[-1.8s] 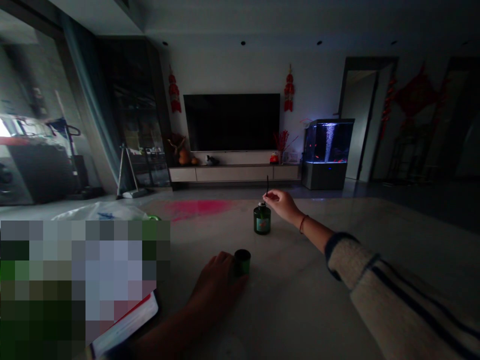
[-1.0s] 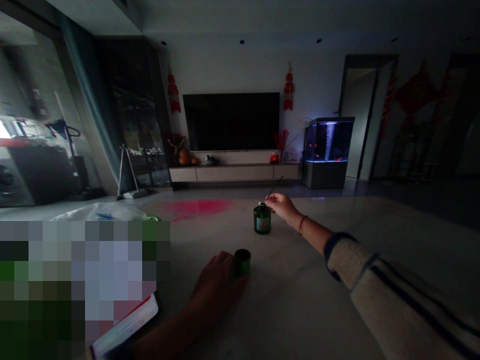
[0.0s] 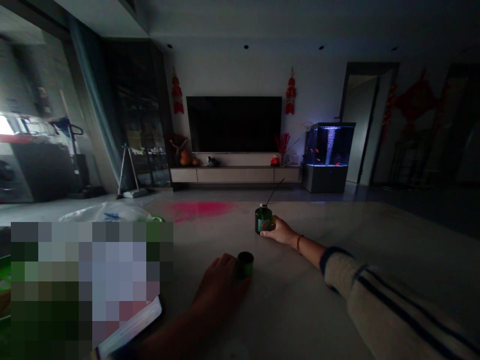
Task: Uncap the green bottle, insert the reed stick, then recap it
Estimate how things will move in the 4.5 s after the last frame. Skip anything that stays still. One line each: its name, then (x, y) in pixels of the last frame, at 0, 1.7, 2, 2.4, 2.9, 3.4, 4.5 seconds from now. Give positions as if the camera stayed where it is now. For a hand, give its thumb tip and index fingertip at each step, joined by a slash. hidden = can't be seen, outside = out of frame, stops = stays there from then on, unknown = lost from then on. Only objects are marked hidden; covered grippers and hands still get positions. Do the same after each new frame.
green bottle cap: (245, 265) (336, 234) stops
left hand: (247, 279)/(242, 273) (232, 254)/(233, 255) unknown
right hand: (261, 235)/(264, 223) (317, 223)/(319, 218) (284, 239)/(287, 247) (270, 244)/(286, 256) (271, 252)/(279, 256) (296, 237)/(274, 219) (259, 205)/(259, 205)

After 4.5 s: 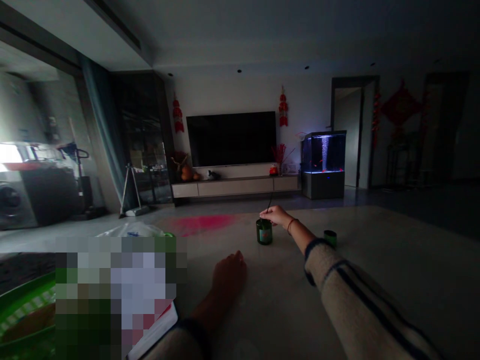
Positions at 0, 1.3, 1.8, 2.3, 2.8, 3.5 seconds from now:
green bottle cap: (330, 238) (330, 238) (330, 238) (293, 217) (264, 214) (263, 216)
thin black reed stick: (268, 209) (292, 235) (300, 253) stops
short white wick stick: (262, 215) (294, 247) (263, 248) stops
right hand: (260, 217)/(260, 216) (286, 229)/(290, 232) (313, 233)/(318, 231) (287, 215)/(290, 216) (260, 213)/(264, 209) (259, 217)/(259, 218)

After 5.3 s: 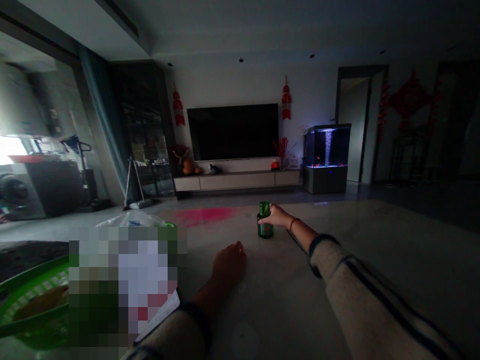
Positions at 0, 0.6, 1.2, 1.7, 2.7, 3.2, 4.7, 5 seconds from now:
green glass bottle: (265, 226) (266, 245) (266, 245) (266, 245) (266, 245) (264, 241) stops
green bottle cap: (264, 208) (266, 222) (265, 222) (265, 223) (265, 223) (263, 220) stops
thin black reed stick: (299, 244) (299, 244) (299, 244) (299, 244) (299, 244) (295, 243) (286, 244) (286, 244)
short white wick stick: (263, 239) (263, 239) (263, 239) (263, 239) (263, 239) (300, 248) (295, 247) (295, 247)
left hand: (242, 251)/(241, 251) (247, 255)/(246, 249) (271, 260)/(259, 246) (272, 261)/(259, 245) (271, 260)/(259, 245) (265, 256)/(258, 248) (258, 273)/(256, 279) (257, 274)/(256, 280)
right hand: (259, 224)/(262, 217) (266, 247)/(265, 240) (268, 239)/(260, 222) (279, 205)/(273, 207) (271, 210)/(266, 207) (293, 245)/(287, 238) (294, 255)/(300, 262) (295, 261)/(300, 267)

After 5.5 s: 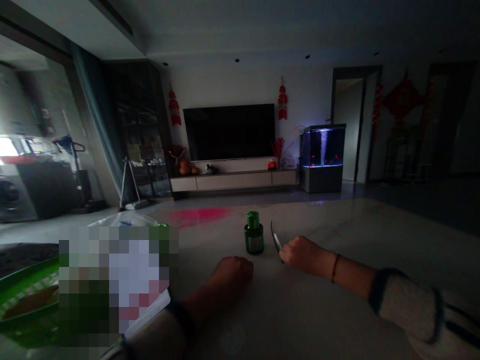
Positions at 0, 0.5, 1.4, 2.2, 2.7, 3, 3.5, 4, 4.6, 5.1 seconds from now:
green glass bottle: (254, 239) (254, 239) (254, 239) (252, 242) (248, 230) (242, 245) (237, 247) (237, 247) (243, 251) (244, 252)
green bottle cap: (253, 219) (253, 219) (253, 219) (252, 219) (253, 206) (246, 216) (240, 225) (239, 226) (248, 232) (248, 232)
left hand: (255, 269)/(247, 283) (227, 229)/(227, 266) (230, 255)/(229, 243) (233, 256)/(236, 248) (245, 254)/(236, 240) (253, 257)/(237, 235) (252, 255)/(234, 232) (251, 253)/(240, 242) (255, 261)/(243, 244) (254, 261)/(243, 244)
right hand: (280, 258)/(292, 264) (289, 222)/(303, 253) (244, 226)/(250, 202) (245, 225)/(249, 222) (244, 212)/(246, 211) (234, 224)/(239, 223) (227, 234)/(236, 231) (242, 206)/(245, 210) (238, 226)/(252, 229) (242, 231)/(245, 227)

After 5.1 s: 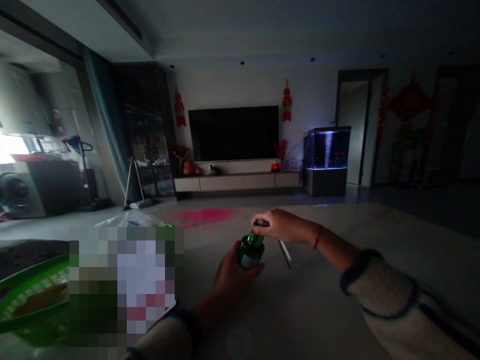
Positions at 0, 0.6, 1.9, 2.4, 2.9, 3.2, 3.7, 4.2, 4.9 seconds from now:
right hand: (250, 233)/(252, 229) (254, 234)/(254, 227) (254, 232)/(256, 224) (258, 235)/(255, 223) (258, 236)/(257, 224) (254, 233)/(257, 222) (265, 239)/(253, 224) (260, 238)/(254, 224) (261, 239)/(254, 229)

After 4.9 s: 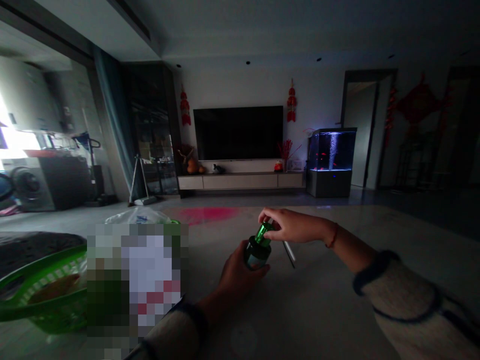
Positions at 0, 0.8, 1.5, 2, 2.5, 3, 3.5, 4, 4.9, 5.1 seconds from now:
green bottle cap: (264, 233) (264, 232) (275, 224) (294, 225) (300, 226) (310, 236) (317, 239) (325, 241) stops
short white wick stick: (290, 251) (290, 251) (290, 251) (290, 251) (290, 251) (290, 251) (290, 251) (290, 251) (297, 254) (300, 255)
right hand: (267, 237)/(259, 227) (265, 236)/(257, 226) (277, 227)/(270, 218) (299, 232)/(284, 222) (302, 235)/(296, 221) (316, 244)/(307, 234) (322, 248)/(314, 237) (311, 240)/(309, 230) (287, 243)/(284, 244) (289, 243)/(287, 243)

